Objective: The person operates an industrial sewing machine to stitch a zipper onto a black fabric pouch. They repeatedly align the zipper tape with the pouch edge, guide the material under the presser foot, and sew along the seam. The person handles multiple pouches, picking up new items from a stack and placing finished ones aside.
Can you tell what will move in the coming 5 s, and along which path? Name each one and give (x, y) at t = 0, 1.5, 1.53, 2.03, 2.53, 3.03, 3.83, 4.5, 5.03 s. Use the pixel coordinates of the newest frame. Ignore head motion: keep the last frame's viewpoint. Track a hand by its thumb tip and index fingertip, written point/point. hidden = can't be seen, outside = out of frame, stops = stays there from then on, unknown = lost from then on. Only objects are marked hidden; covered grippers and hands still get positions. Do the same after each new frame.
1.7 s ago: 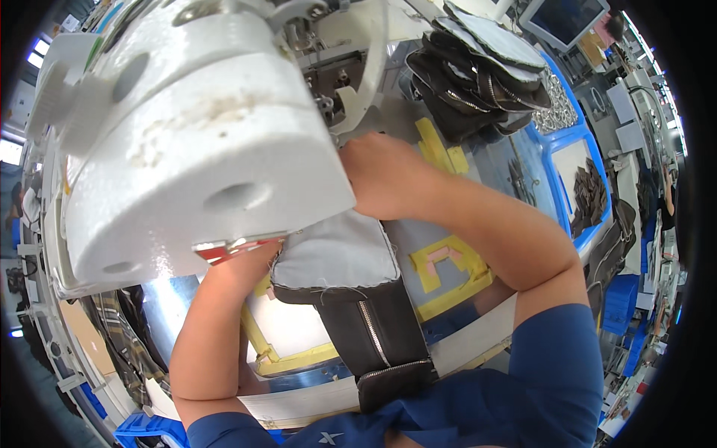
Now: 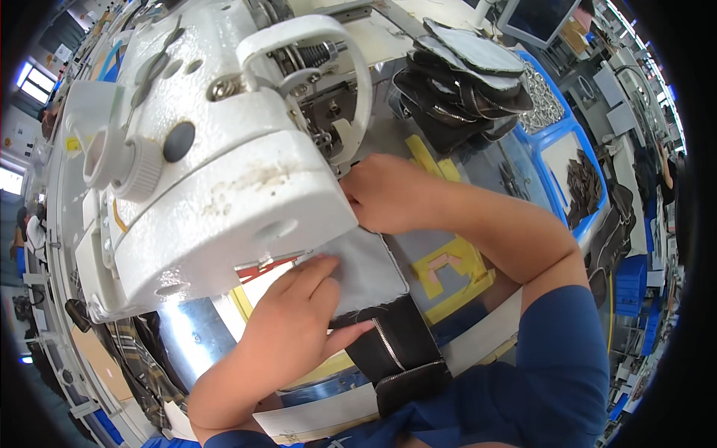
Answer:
black zippered pouch with grey-lined end panels: (375, 308) (365, 312) (366, 311) (361, 311) (366, 306) (371, 305) (445, 325) hidden (624, 242)
left hand: (361, 333)/(334, 281) (354, 338)/(330, 280) (354, 338)/(330, 280) (351, 338)/(325, 280) (360, 334)/(343, 273) (350, 303)/(342, 267) (310, 274)/(304, 253) (328, 240)/(327, 235) (326, 241)/(322, 235)
right hand: (344, 211)/(361, 206) (335, 213)/(346, 209) (335, 213)/(346, 209) (334, 215)/(340, 209) (348, 205)/(353, 201) (348, 205)/(354, 197) (481, 225)/(469, 202) unknown

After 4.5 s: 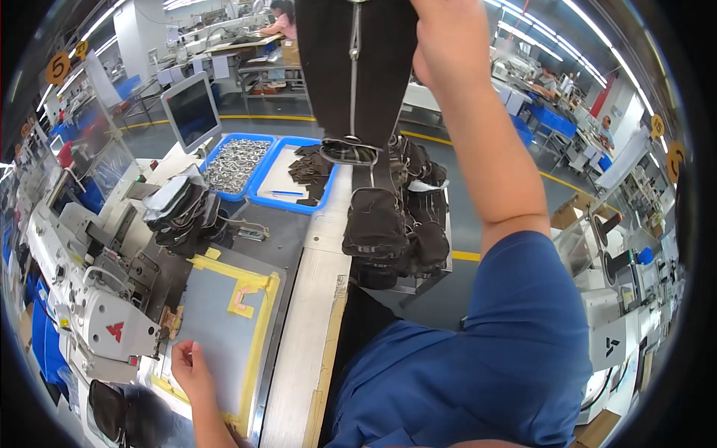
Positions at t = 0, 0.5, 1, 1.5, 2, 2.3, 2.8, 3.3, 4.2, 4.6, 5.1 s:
black zippered pouch with grey-lined end panels: (355, 56) (382, 147) (358, 179) stops
black zipper strip with plaid ends: hidden hidden hidden outside outside hidden (178, 364) (202, 357) (213, 369) (216, 371) (221, 378)
left hand: (192, 346)/(191, 345) (194, 348)/(192, 347) (212, 365)/(201, 364) outside unknown
right hand: outside (391, 74)/(403, 79) (310, 143)/(314, 144) (244, 312)/(243, 305) (223, 366)/(221, 362) (227, 379)/(219, 372) (195, 378)/(176, 372) (180, 340)/(165, 328) (204, 374)/(185, 357) (200, 371)/(173, 354) (212, 379)/(189, 363)

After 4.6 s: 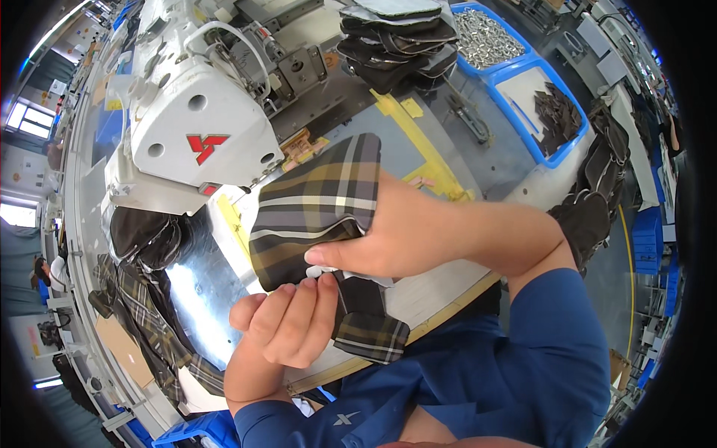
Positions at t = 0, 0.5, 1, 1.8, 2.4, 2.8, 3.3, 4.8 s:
black zipper strip with plaid ends: (334, 274) (330, 283) (303, 282) (316, 300) (312, 301) (311, 305) (303, 305) (321, 301)
left hand: (314, 289)/(326, 282) (313, 309)/(331, 302) (282, 302)/(293, 301) (319, 325)/(329, 344) (313, 312)/(310, 323) (292, 358)/(271, 334) (301, 336)/(297, 332) (313, 310)/(312, 314)
right hand: (314, 269)/(287, 216) (320, 283)/(299, 237) (326, 282)/(278, 164) (343, 299)/(341, 287) (343, 306)/(326, 292) (351, 324)/(336, 313) (349, 334)/(335, 323) (347, 322)/(334, 312)

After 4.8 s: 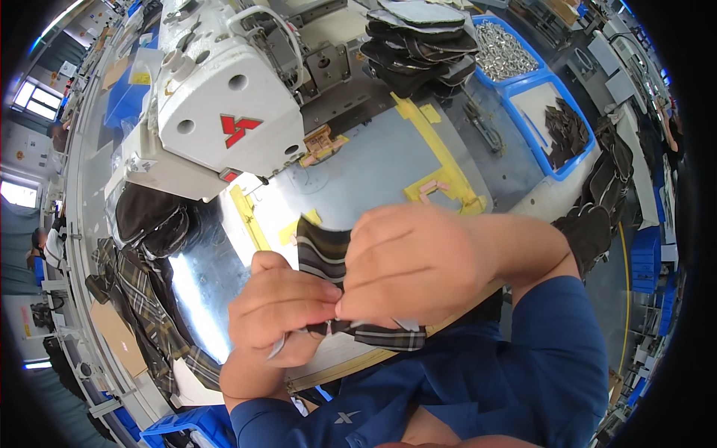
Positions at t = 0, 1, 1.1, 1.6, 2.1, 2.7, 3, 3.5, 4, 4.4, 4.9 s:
black zipper strip with plaid ends: (342, 293) (366, 236) (366, 235) (368, 233) (368, 236) (370, 236) (372, 240) (366, 241) (373, 241) (367, 241) (366, 237)
left hand: (330, 304)/(331, 307) (358, 225)/(333, 176) (366, 228)/(335, 174) (370, 239)/(336, 181) (367, 240)/(335, 181) (369, 240)/(334, 183) (366, 240)/(335, 179) (361, 237)/(332, 181) (365, 236)/(333, 178) (360, 235)/(328, 177) (350, 226)/(323, 174)
right hand: (368, 315)/(358, 304) (341, 164)/(349, 153) (342, 167)/(351, 151) (355, 194)/(341, 168) (356, 199)/(339, 167) (352, 206)/(344, 170) (354, 205)/(343, 168) (349, 206)/(340, 175) (352, 204)/(342, 169) (342, 193)/(338, 176) (506, 85)/(523, 94)

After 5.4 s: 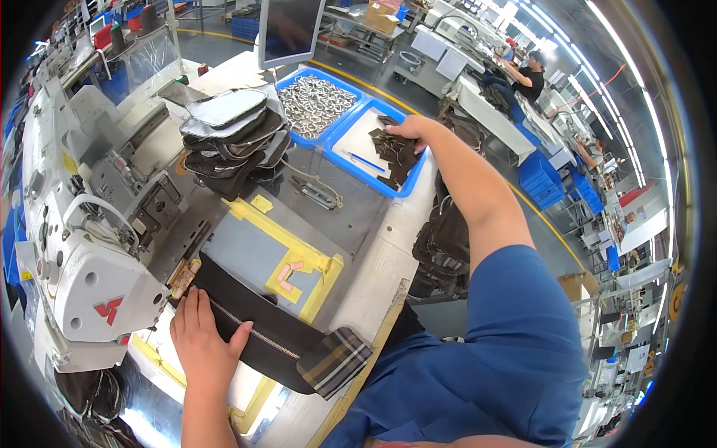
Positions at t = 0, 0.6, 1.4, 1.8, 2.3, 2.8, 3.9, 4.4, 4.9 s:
black zipper strip with plaid ends: (260, 333) (259, 329) (258, 330) (260, 331) (260, 331) (259, 333) (259, 346) (256, 347) (251, 343)
small dark fabric tab: (392, 132) (326, 123) (202, 276) (206, 285) (207, 292) (204, 292) (192, 296) stops
left hand: (244, 327)/(199, 294) (250, 326)/(203, 291) (258, 330)/(227, 307) (260, 333)/(235, 312) (260, 332)/(235, 312) (247, 326)/(210, 301) (232, 321)/(197, 308) (231, 324)/(195, 312) (233, 328)/(193, 308)
right hand: (387, 128)/(403, 136) (332, 129)/(325, 130) (209, 278)/(203, 272) (218, 286)/(209, 277) (220, 292)/(206, 288) (220, 293)/(207, 290) (221, 295)/(210, 293) (221, 301)/(206, 298) (217, 303)/(205, 299)

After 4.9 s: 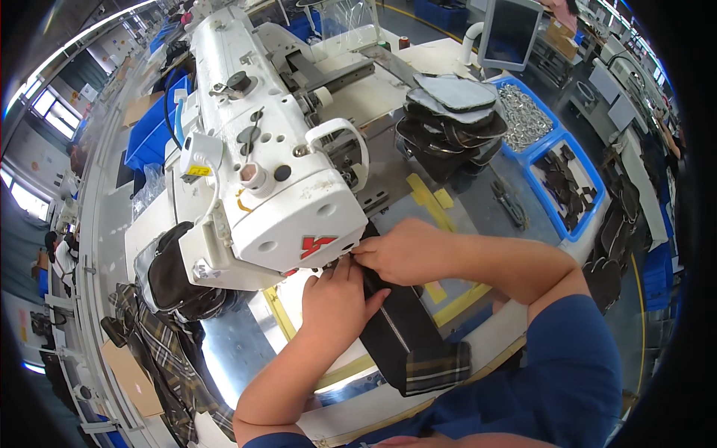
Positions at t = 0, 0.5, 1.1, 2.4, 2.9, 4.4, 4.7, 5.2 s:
black zipper strip with plaid ends: (390, 317) (387, 322) (405, 308) (408, 308) (408, 311) (408, 309) (407, 310) (395, 313)
small dark fabric tab: (351, 255) (346, 254) (365, 246) (371, 254) (374, 255) hidden hidden hidden
small silver metal ring: hidden hidden (489, 75) hidden (379, 259) (379, 254) (377, 259) hidden
left hand: (379, 296)/(351, 263) (377, 297)/(347, 263) (399, 296)/(370, 259) (394, 309)/(381, 271) (397, 310)/(380, 264) (398, 312)/(375, 260) (389, 313)/(372, 262) (377, 299)/(357, 259)
right hand: (379, 268)/(366, 260) (377, 268)/(362, 260) (489, 82)/(489, 86) (456, 150)/(444, 139) (388, 253)/(381, 252) (397, 260)/(380, 243) (393, 263)/(377, 247) (379, 261)/(370, 250)

